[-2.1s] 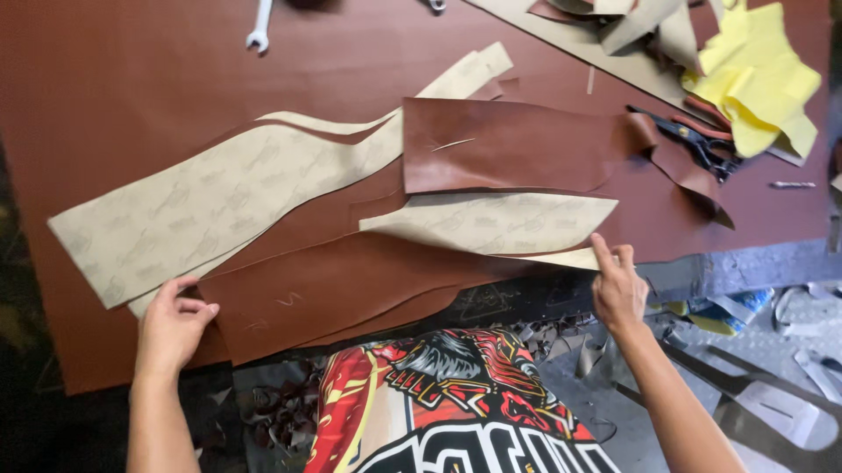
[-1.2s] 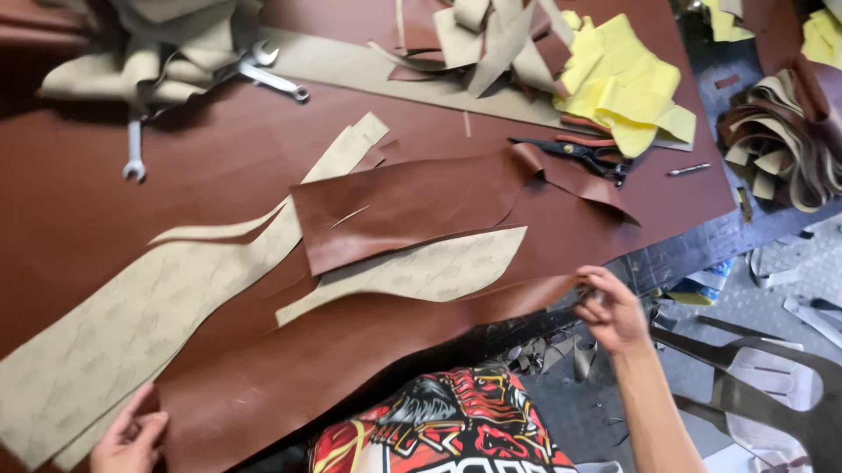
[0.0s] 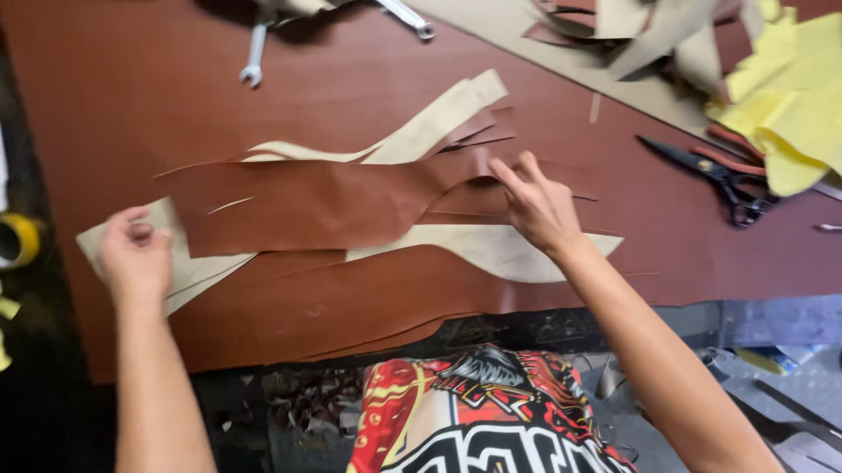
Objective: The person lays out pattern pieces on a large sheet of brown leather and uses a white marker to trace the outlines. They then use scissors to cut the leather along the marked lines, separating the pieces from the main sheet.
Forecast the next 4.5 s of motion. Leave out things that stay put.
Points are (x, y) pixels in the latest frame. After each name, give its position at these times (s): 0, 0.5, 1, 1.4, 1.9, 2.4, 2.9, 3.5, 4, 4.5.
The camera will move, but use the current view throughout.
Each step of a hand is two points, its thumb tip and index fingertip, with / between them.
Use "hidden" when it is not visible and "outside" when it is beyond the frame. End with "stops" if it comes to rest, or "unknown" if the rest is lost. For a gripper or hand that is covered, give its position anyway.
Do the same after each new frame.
long curved brown leather piece with beige backing: (395, 286) (402, 282) (399, 273) (425, 301) (361, 242) (358, 213) (356, 252) (398, 232) stops
long curved brown leather piece with a slit: (349, 204) (292, 196) (292, 196) (292, 196) (292, 196) (264, 154) (250, 209) (338, 274) (327, 272) (284, 262)
left hand: (166, 235)/(148, 218) (283, 359)/(276, 326) (215, 322)/(215, 305) (314, 368)/(315, 349) (185, 228)/(195, 233) (206, 209)/(175, 199) (196, 268)/(195, 258) (246, 282)/(230, 274) (264, 281)/(234, 272) (247, 275)/(240, 272)
right hand: (512, 193)/(499, 166) (548, 314)/(530, 290) (552, 249)/(551, 240) (559, 294)/(556, 278) (517, 199)/(522, 186) (504, 172)/(511, 156) (544, 167)/(546, 159) (541, 149)/(547, 137) (556, 161)/(558, 135) (556, 148)/(556, 133)

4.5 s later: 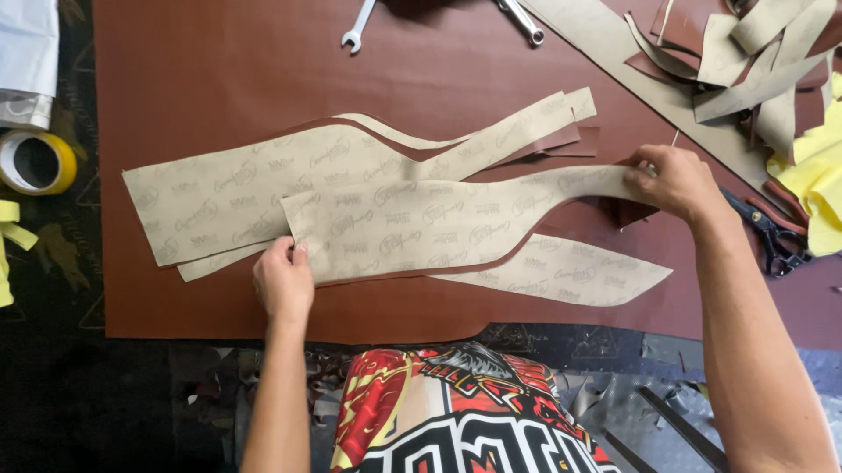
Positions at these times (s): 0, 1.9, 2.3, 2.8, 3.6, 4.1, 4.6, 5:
long curved brown leather piece with beige backing: (441, 226) (391, 77) (391, 85) (352, 115) (385, 136) stops
left hand: (300, 244)/(292, 240) (320, 215)/(315, 189) (333, 184)/(324, 175) (272, 188)/(264, 193) (337, 285)/(328, 270) (378, 260)/(359, 201) (380, 263)/(362, 203) (384, 264)/(362, 201)
right hand: (629, 176)/(629, 162) (522, 49)/(522, 33) (494, 233)/(492, 222) (499, 251)/(499, 240) (421, 273)/(411, 254) (394, 258)/(367, 223) (390, 254)/(370, 213) (391, 256)/(371, 221)

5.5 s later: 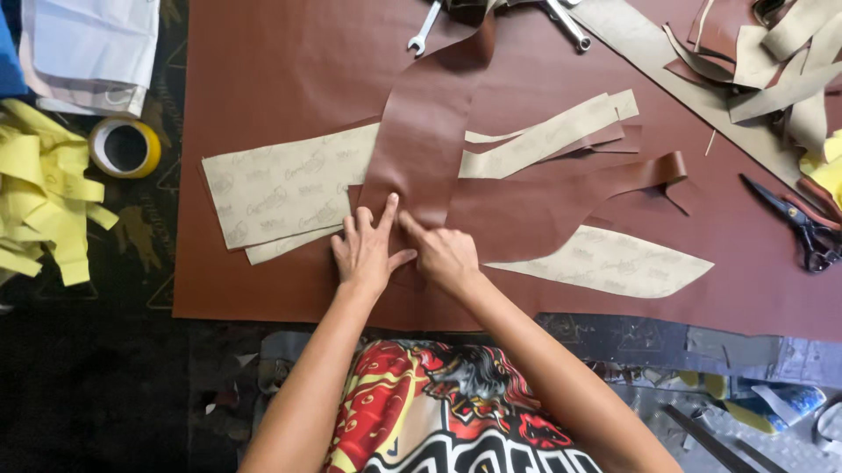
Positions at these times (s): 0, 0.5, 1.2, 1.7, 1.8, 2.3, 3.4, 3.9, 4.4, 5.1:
long curved brown leather piece with beige backing: (425, 131) (425, 131) (425, 131) (425, 131) (425, 131) (394, 125) (481, 200) (485, 206) (400, 148) (372, 145)
long curved brown leather piece with a slit: (513, 217) (513, 217) (513, 217) (513, 217) (513, 217) (513, 217) (513, 217) (496, 150) hidden hidden
long beige-backed leather pieces: (316, 177) (316, 177) (316, 177) (316, 177) (316, 177) (316, 177) (316, 177) (316, 177) (316, 177) (364, 193)
small white marker: hidden (439, 248) (401, 221) (505, 95) (494, 67) hidden (739, 160) (614, 187) (622, 177) (634, 161)
left hand: (412, 254)/(392, 193) (396, 258)/(406, 196) (396, 263)/(399, 183) (360, 232)/(331, 209) (364, 243)/(334, 224) (329, 222)/(321, 223) (349, 248)/(339, 223) (360, 215)/(350, 203) (262, 172)/(260, 163) (209, 208)/(225, 183)
right hand: (424, 249)/(405, 216) (430, 255)/(436, 247) (414, 226)/(406, 219) (497, 102)/(495, 98) (490, 74)/(489, 62) (471, 12)/(467, 6) (731, 165)/(730, 133) (595, 203)/(600, 165) (637, 147)/(610, 133) (641, 159)/(632, 135)

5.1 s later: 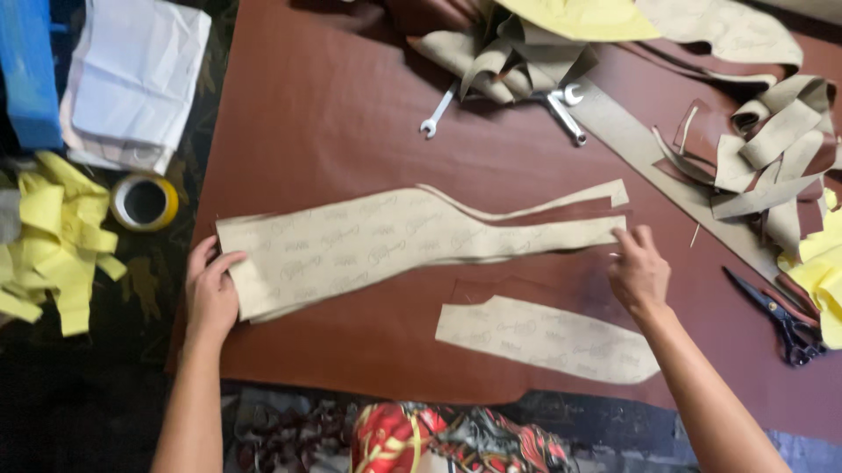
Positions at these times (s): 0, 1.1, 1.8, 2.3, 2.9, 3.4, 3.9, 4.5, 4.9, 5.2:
long curved brown leather piece with beige backing: (388, 236) (400, 153) stops
short tapered beige-backed leather pieces: (546, 338) (546, 338) (546, 338) (546, 338) (546, 338) (546, 338) (546, 338) (546, 338) (546, 338) (541, 281)
pair of long curved beige-backed leather pieces: hidden outside outside outside outside (770, 22) (588, 246) (591, 258) (591, 260) (625, 260)
small white marker: (614, 256) hidden hidden (543, 271) (618, 313) (727, 375) (753, 361) (743, 329) (757, 322) (713, 323)
left hand: (222, 279)/(240, 256) outside outside unknown
right hand: (620, 255)/(611, 234) (520, 254)/(526, 250) (518, 254)/(523, 252) (540, 255)/(545, 253) (720, 151)/(691, 92) (702, 376)/(662, 341) (729, 364)/(719, 362) (733, 334)/(729, 323) (755, 320)/(755, 321) (769, 308)/(788, 295)

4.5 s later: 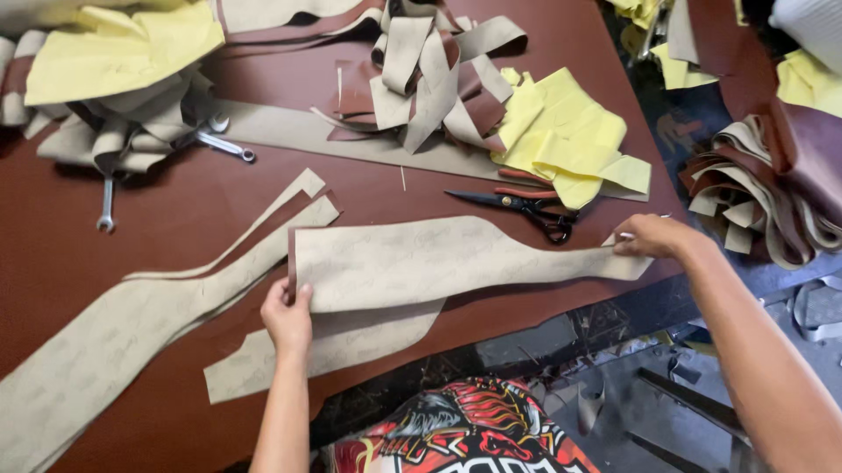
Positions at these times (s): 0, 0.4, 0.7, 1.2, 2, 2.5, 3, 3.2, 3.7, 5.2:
short tapered beige-backed leather pieces: (342, 339) (342, 339) (331, 360) (344, 444) (400, 209) (394, 190) stops
pair of long curved beige-backed leather pieces: (447, 259) (469, 248) (468, 247) (482, 249) stops
pair of long curved beige-backed leather pieces: outside outside outside outside outside outside outside outside outside (138, 433)
small white marker: (626, 236) (633, 223) (562, 268) (392, 375) hidden hidden hidden (334, 317) (267, 345) hidden
left hand: (308, 283)/(303, 276) (328, 332)/(304, 298) (307, 357)/(297, 341) (314, 439)/(322, 410) (255, 285)/(244, 265) (53, 173)/(21, 167) outside outside outside (293, 372)/(306, 356)
right hand: (617, 249)/(614, 236) (627, 225)/(634, 222) (598, 226)/(606, 203) (383, 404)/(378, 388) (449, 199)/(440, 172) (352, 325)/(350, 309) (358, 308)/(362, 293) (309, 325)/(315, 295) (240, 370)/(234, 342) (300, 421)/(304, 379)

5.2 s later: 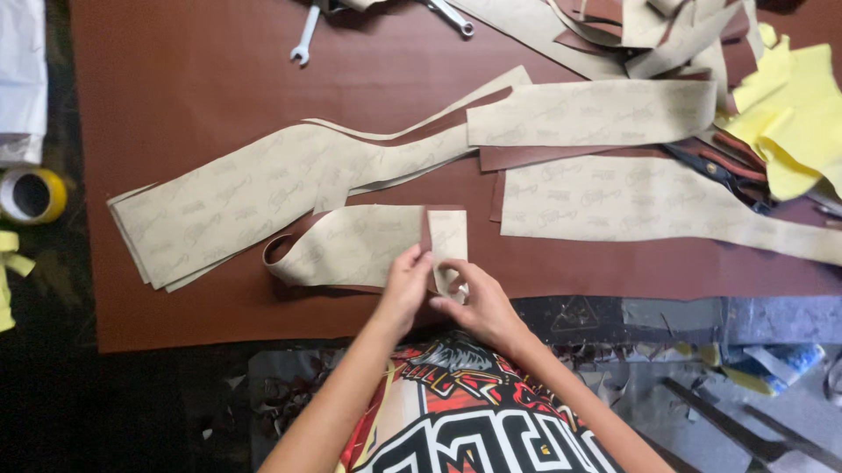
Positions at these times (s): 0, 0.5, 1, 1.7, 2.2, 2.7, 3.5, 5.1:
pair of long curved beige-backed leather pieces: (362, 246) (400, 243) (395, 248) (465, 277) (590, 269) (238, 273) (345, 280) (264, 145)
small white marker: hidden (536, 264) (540, 265) (577, 292) (526, 285) (483, 279) (534, 256) hidden
left hand: (437, 252)/(444, 242) (393, 267)/(398, 244) (430, 275)/(429, 245) (413, 288)/(393, 207) (543, 275)/(534, 255) (90, 240)/(79, 209) (238, 287)/(212, 278) (264, 209)/(250, 181)
right hand: (439, 298)/(447, 262) (508, 261)/(501, 250) (526, 250)/(507, 256) (548, 306)/(536, 287) (505, 333)/(485, 256) (470, 302)/(459, 296) (524, 264)/(528, 254) (334, 269)/(303, 243)

